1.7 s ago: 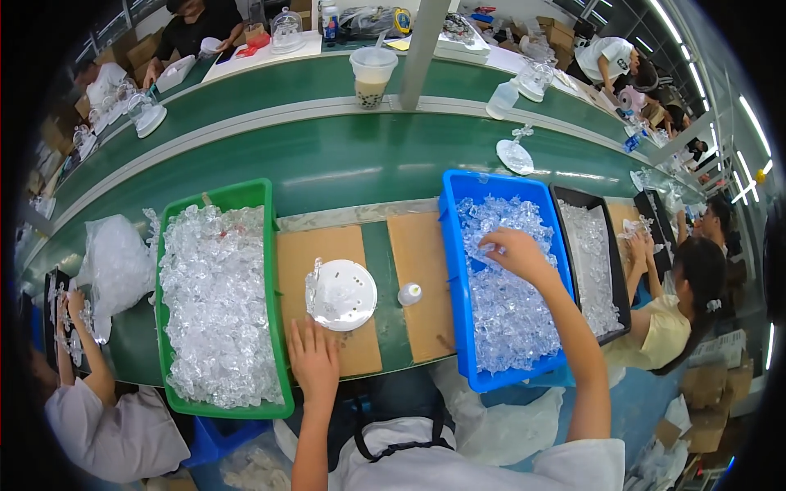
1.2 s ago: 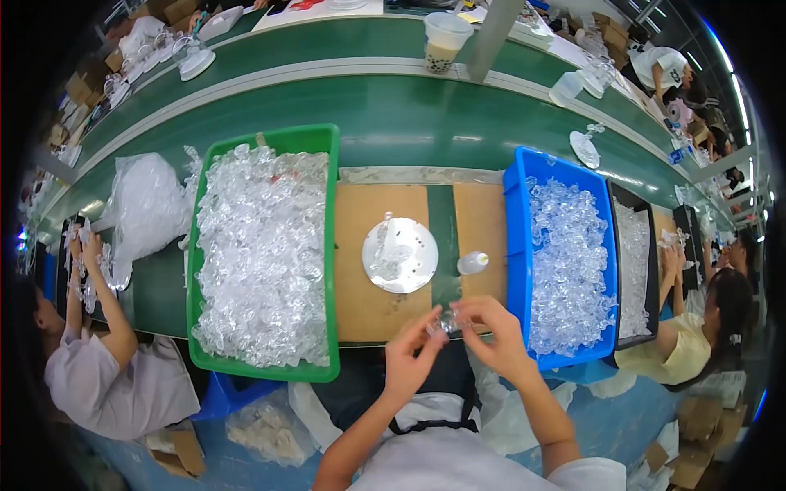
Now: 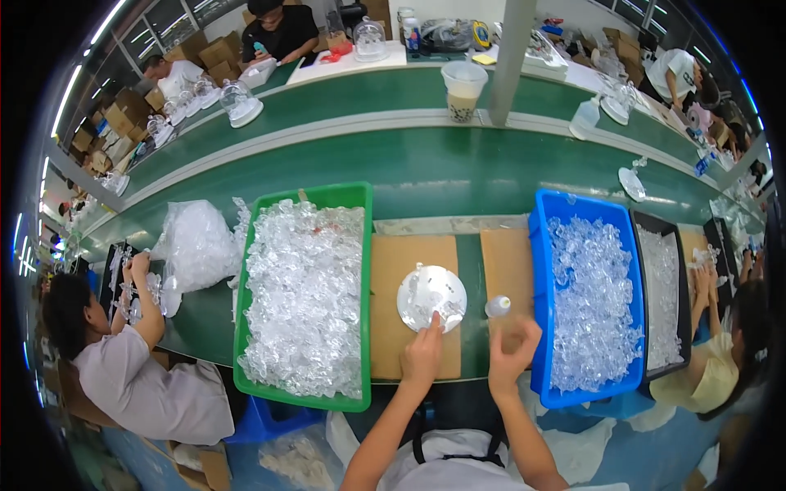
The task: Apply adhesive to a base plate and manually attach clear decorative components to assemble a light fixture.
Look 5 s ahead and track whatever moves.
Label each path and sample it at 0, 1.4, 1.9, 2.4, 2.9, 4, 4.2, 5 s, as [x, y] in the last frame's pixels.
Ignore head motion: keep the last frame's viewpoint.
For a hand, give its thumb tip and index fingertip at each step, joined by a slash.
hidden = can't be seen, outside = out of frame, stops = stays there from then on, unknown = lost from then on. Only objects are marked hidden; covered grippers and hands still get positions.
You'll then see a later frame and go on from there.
white round base plate with clear cross: [431, 300] [431, 300] [431, 300] [431, 300] [431, 300] [431, 300] [431, 300] [450, 294]
small glue bottle with yellow nozzle: [497, 307] [474, 343] [479, 337] [472, 341] [450, 349] [500, 286] stops
clear plastic ornament: [420, 309] [420, 309] [420, 309] [420, 309] [420, 309] [420, 309] [420, 309] [442, 304]
small clear crystal ornament: [447, 309] [447, 309] [447, 309] [447, 309] [447, 309] [447, 309] [447, 309] [466, 302]
left hand: [439, 333]/[436, 313] [428, 327]/[426, 309] [429, 327]/[427, 309] [432, 327]/[430, 309] [419, 315]/[412, 296] [425, 319]/[419, 300] [424, 332]/[414, 314] [428, 352]/[423, 342]
right hand: [493, 327]/[507, 317] [469, 353]/[474, 339] [473, 347]/[479, 334] [466, 354]/[473, 339] [446, 360]/[454, 347] [493, 296]/[516, 279] [496, 304]/[519, 285] [442, 312]/[445, 300]

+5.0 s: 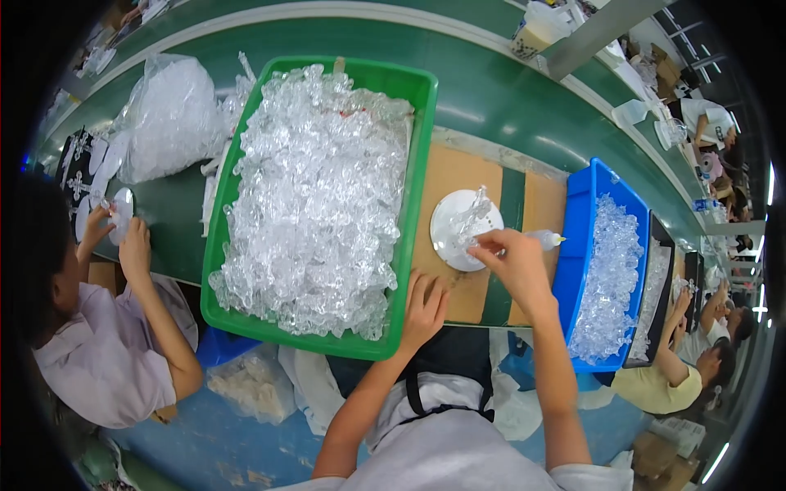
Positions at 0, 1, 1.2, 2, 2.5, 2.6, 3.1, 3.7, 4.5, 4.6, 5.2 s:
white round base plate with clear cross: [467, 230] [604, 148] stops
clear plastic ornament: [459, 239] [468, 87] [468, 87] [468, 87] [468, 87] [468, 87] [468, 87] [468, 87] hidden hidden hidden
small clear crystal ornament: [481, 243] [479, 95] [479, 95] [479, 95] [479, 95] [479, 95] [479, 95] [479, 95] hidden hidden hidden
white plastic bag with blue print: [561, 396] [561, 396] [561, 396] [561, 396] [561, 396] [561, 396] [561, 396] [561, 396] [515, 410] [510, 410] [493, 405]
left hand: [443, 292]/[441, 280] [433, 283]/[425, 270] [425, 280]/[418, 266] [419, 285]/[413, 269] [417, 283]/[413, 269] [417, 284]/[412, 270] [413, 285]/[408, 270] [412, 285]/[410, 267] [488, 392]/[492, 363] [473, 397]/[478, 372] [462, 337]/[470, 331]
right hand: [481, 252]/[486, 239] [593, 173]/[593, 158] [587, 264]/[589, 252] [566, 326]/[586, 291] [572, 286]/[589, 248] [582, 284]/[606, 250] [591, 234]/[599, 211] [595, 259]/[599, 231] [458, 387]/[456, 380] [457, 401]/[457, 392] [494, 451]/[500, 451]

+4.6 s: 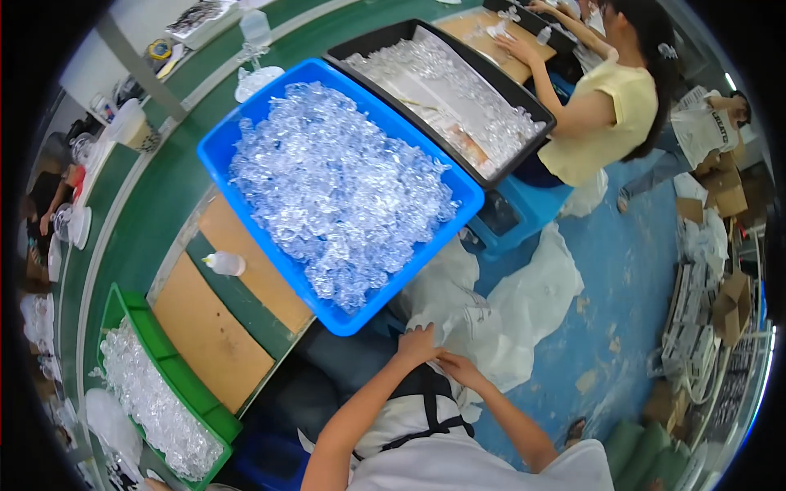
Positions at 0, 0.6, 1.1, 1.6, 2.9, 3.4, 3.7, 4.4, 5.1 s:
white plastic bag with blue print: [504, 319] [495, 323] [492, 330] [547, 356] [478, 335] [461, 312] [456, 316] [469, 330] [437, 330]
left hand: [449, 353]/[433, 327] [380, 324]/[382, 311] [362, 315]/[366, 306] [426, 344]/[426, 328] [401, 408]/[409, 400] [415, 408]/[424, 399] [417, 410]/[416, 408] [402, 405]/[407, 395] [377, 380]/[381, 377]
right hand: [443, 366]/[440, 357] [543, 356]/[550, 349] [496, 382]/[516, 373] [622, 344]/[623, 344] [465, 331]/[462, 314] [391, 275]/[381, 264] [390, 279]/[380, 271] [439, 290]/[429, 284] [470, 318]/[471, 310]

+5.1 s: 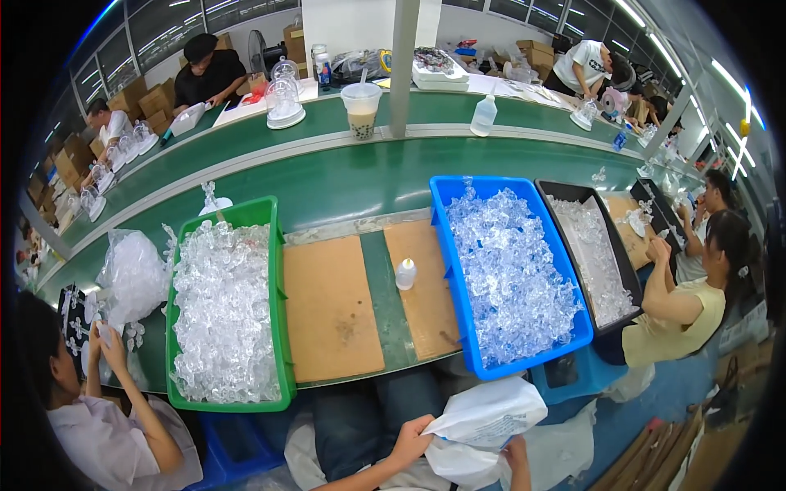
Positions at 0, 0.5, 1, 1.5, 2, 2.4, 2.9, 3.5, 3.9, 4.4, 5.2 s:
white round base plate with clear cross: [216, 207] [216, 207] [216, 207] [216, 207] [216, 207] [304, 187] [350, 257] [358, 315] stops
white plastic bag with blue print: [485, 427] [485, 427] [507, 441] [562, 416] [508, 418] stops
clear plastic ornament: hidden hidden hidden hidden hidden hidden hidden [281, 224] [358, 337] [362, 327] [355, 324]
left hand: [435, 433]/[441, 432] [435, 428]/[439, 425] [479, 445]/[503, 418] [503, 441]/[520, 426] [389, 426]/[400, 410] [347, 432]/[356, 421] [353, 414]/[363, 397] [388, 366]/[375, 343] [357, 352]/[372, 334] [369, 369]/[348, 346] [394, 373]/[375, 342]
right hand: [505, 436]/[508, 430] [535, 271]/[539, 252] [525, 453]/[533, 441] [546, 426]/[546, 414] [584, 342]/[584, 347] [314, 176]/[338, 159] [372, 238]/[366, 231] [291, 221]/[288, 215] [369, 336]/[348, 326] [359, 327]/[368, 319] [348, 326]/[361, 319]

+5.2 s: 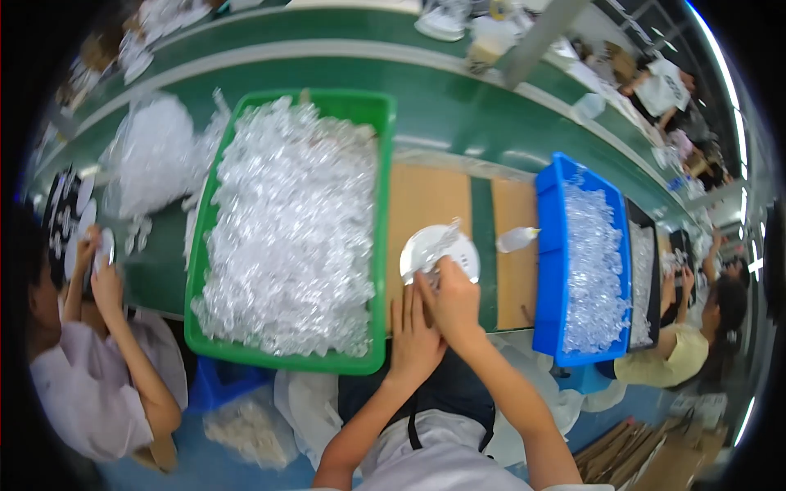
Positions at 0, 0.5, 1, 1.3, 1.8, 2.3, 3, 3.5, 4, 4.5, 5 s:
small glue bottle with yellow nozzle: [517, 239] [517, 239] [517, 239] [517, 239] [517, 239] [517, 239] [480, 336] [465, 334] [474, 329] [481, 334] [472, 327]
small clear crystal ornament: hidden [573, 210] [486, 291] [451, 288] [445, 282] [445, 288] [458, 275] stops
left hand: [449, 334]/[440, 297] [447, 336]/[438, 300] [446, 333]/[440, 298] [446, 335]/[437, 300] [443, 335]/[434, 304] [429, 309]/[431, 286] [421, 304]/[423, 284] [420, 306]/[424, 285] [420, 306]/[423, 286] [421, 306]/[424, 286] [421, 292]/[416, 278]
right hand: [420, 276]/[438, 271] [574, 220]/[576, 202] [489, 300]/[491, 279] [461, 303]/[467, 280] [462, 293]/[451, 280] [453, 300]/[449, 277] [462, 341]/[481, 328] [447, 342]/[464, 328] [454, 335]/[472, 325] [461, 340]/[479, 328] [451, 333]/[471, 320]

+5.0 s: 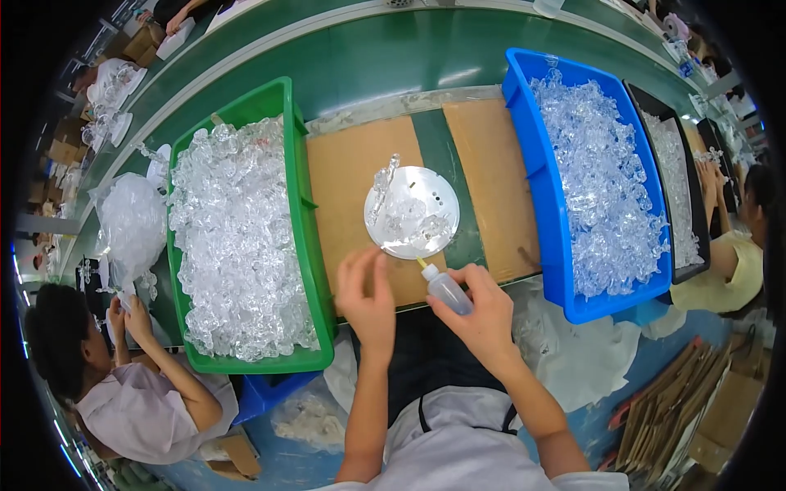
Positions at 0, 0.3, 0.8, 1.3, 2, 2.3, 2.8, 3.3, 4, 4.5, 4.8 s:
white round base plate with clear cross: [411, 212] [411, 212] [411, 212] [411, 212] [411, 212] [405, 212] [385, 212] [257, 18] stops
white round base plate with clear cross: [160, 167] [160, 167] [160, 167] [160, 167] [160, 167] [160, 167] [160, 167] [160, 167] [160, 167] [368, 116] [401, 216]
small glue bottle with yellow nozzle: [448, 291] [434, 280] [429, 281] [435, 284] [492, 177] stops
clear plastic ornament: [398, 223] [398, 223] [398, 223] [398, 223] [398, 223] [392, 225] [374, 224] [248, 24] stops
small clear crystal ornament: [431, 228] [431, 228] [431, 228] [431, 228] [431, 228] [429, 225] [411, 226] [289, 17] stops
left hand: [385, 261]/[376, 246] [398, 236]/[388, 215] [392, 235]/[382, 212] [392, 234]/[381, 212] [387, 260]/[372, 236] [390, 273]/[383, 254] [393, 274]/[384, 256] [389, 276]/[382, 256] [393, 280]/[387, 260] [395, 279]/[386, 256] [417, 274]/[405, 244]
right hand: [433, 299]/[455, 279] [423, 289]/[443, 274] [417, 289]/[438, 276] [424, 292]/[443, 275] [495, 214]/[525, 183] [449, 228]/[457, 208] [447, 226]/[455, 215] [455, 226]/[443, 183] [338, 21]/[339, 8] [422, 83]/[419, 73] [342, 119]/[307, 113]

